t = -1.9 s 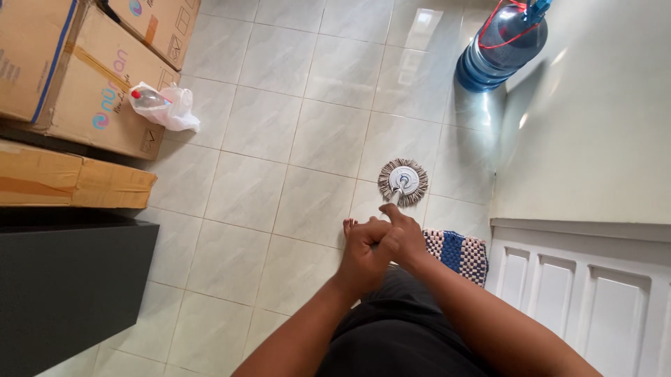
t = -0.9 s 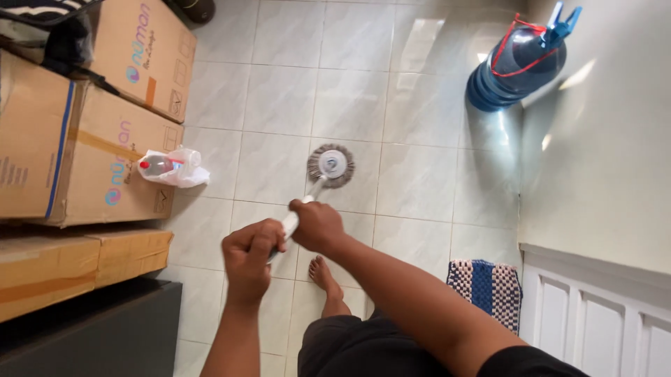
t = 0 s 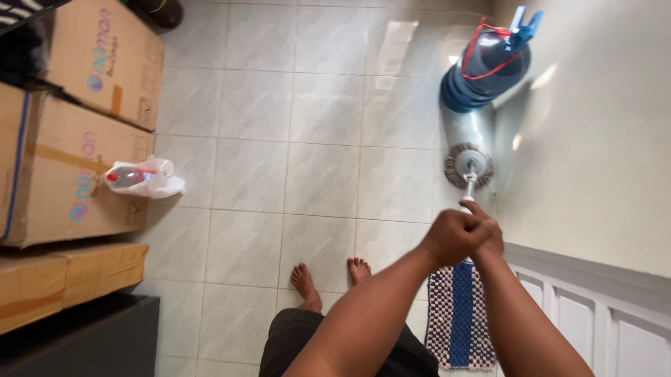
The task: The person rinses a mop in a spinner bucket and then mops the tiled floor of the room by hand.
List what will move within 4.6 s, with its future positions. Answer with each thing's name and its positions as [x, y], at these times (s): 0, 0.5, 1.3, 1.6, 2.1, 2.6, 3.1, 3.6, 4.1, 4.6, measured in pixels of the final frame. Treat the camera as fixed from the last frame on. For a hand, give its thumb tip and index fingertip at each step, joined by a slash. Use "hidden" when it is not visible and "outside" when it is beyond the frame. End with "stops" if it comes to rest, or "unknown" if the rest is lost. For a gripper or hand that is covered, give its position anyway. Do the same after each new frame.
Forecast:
spin mop with round head: [469, 165] [359, 191] [84, 209] [55, 178] [48, 157] [153, 158] [396, 179] [458, 193] [326, 222] [109, 226]
left hand: [489, 225]/[473, 244] [320, 257]/[311, 278] [40, 354]/[48, 364] [55, 282]/[74, 285] [107, 234]/[107, 252] [184, 254]/[176, 273] [380, 273]/[366, 280] [461, 288]/[442, 291] [277, 296]/[264, 313] [98, 311]/[91, 337]
right hand: [462, 222]/[462, 202] [328, 255]/[337, 228] [122, 314]/[117, 303] [114, 264]/[108, 248] [111, 237]/[119, 213] [209, 238]/[204, 214] [383, 251]/[389, 227] [446, 257]/[452, 238] [290, 274]/[299, 249] [140, 295]/[143, 263]

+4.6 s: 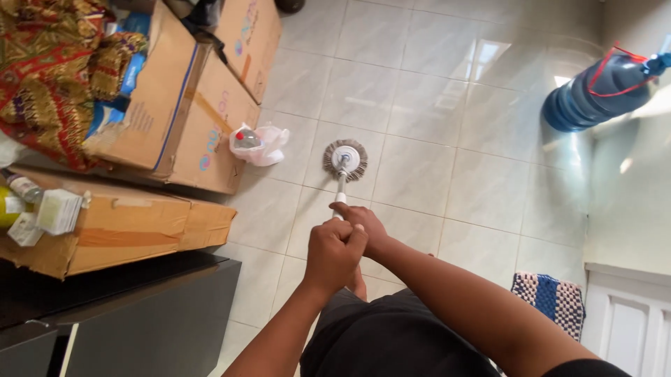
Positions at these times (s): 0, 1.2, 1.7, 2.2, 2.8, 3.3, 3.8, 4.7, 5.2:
spin mop with round head: [345, 159] [609, 222] [667, 256] [509, 229] [256, 218] [261, 236] [446, 291] [613, 308] [579, 353]
left hand: [361, 227]/[349, 251] [601, 248]/[574, 264] [642, 299]/[613, 310] [480, 310]/[458, 334] [259, 297]/[248, 327] [271, 307]/[266, 338] [446, 366]/outside outside outside
right hand: [335, 233]/[333, 206] [544, 244]/[546, 236] [570, 285]/[579, 269] [428, 295]/[430, 269] [257, 296]/[249, 271] [268, 307]/[261, 291] [402, 344]/[399, 321] [541, 347]/[542, 327] outside

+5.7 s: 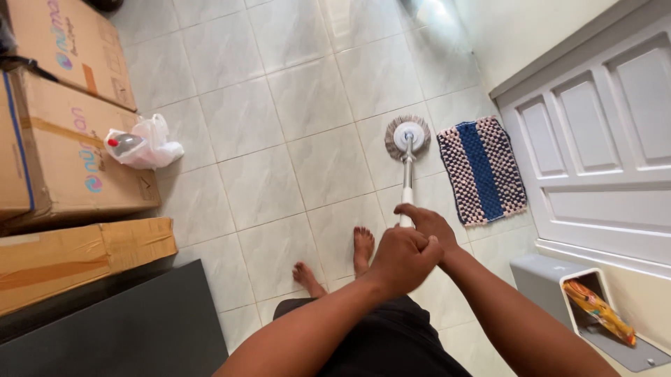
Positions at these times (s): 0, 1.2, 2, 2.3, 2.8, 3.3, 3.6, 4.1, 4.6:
spin mop with round head: [408, 137] [157, 289] [353, 236] [334, 229] [270, 257] [304, 210] [349, 277] [413, 226] [323, 243]
left hand: [435, 244]/[420, 269] outside [363, 346]/[350, 365] [361, 346]/[350, 369] outside [338, 327]/[326, 351] outside [448, 333]/[432, 346] [328, 345]/[321, 376]
right hand: [402, 232]/[399, 214] [191, 353]/[189, 331] [351, 309]/[345, 290] [338, 311]/[335, 292] [303, 347]/[304, 328] [325, 293]/[325, 268] [358, 355]/[361, 335] [402, 290]/[401, 276] [319, 319]/[311, 302]

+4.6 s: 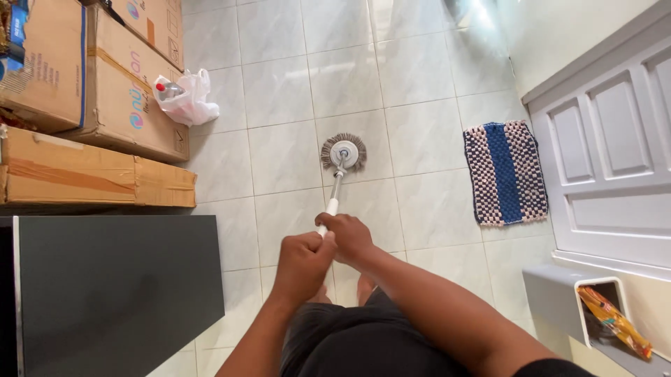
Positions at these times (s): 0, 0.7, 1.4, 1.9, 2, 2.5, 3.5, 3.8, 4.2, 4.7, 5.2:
spin mop with round head: [344, 154] [381, 158] [336, 171] [299, 155] [296, 173] [226, 157] [179, 197] [169, 154] [120, 217] [97, 201] [87, 234]
left hand: [335, 234]/[324, 262] [394, 258]/[380, 281] [354, 290]/[339, 320] [333, 259]/[327, 294] [332, 283]/[321, 317] [276, 244]/[273, 268] [178, 286]/[181, 310] [187, 233]/[196, 258] [146, 319]/[143, 348] [134, 287]/[141, 314] [128, 315]/[128, 348]
right hand: [325, 238]/[320, 221] [364, 246]/[362, 230] [331, 286]/[322, 265] [318, 258]/[309, 242] [313, 278]/[305, 262] [274, 240]/[263, 227] [223, 271]/[215, 254] [220, 229]/[217, 215] [192, 308]/[180, 297] [186, 274]/[170, 268] [177, 307]/[166, 298]

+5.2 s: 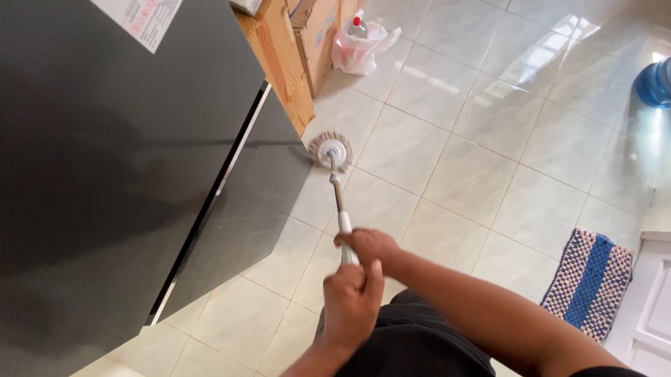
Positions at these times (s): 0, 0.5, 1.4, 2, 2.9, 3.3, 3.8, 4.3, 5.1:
spin mop with round head: [331, 153] [350, 171] [382, 254] [572, 332] [350, 234] [397, 282] [427, 345] [333, 290] outside
left hand: [377, 265]/[363, 297] [374, 293]/[354, 317] [413, 359]/outside outside [372, 359]/outside outside outside outside outside
right hand: [348, 262]/[337, 246] [344, 273]/[340, 253] [378, 334]/[366, 305] [497, 360]/[502, 336] [336, 304]/[329, 282] [358, 365]/[366, 335] [359, 367]/[367, 346] [306, 350]/[302, 345] outside

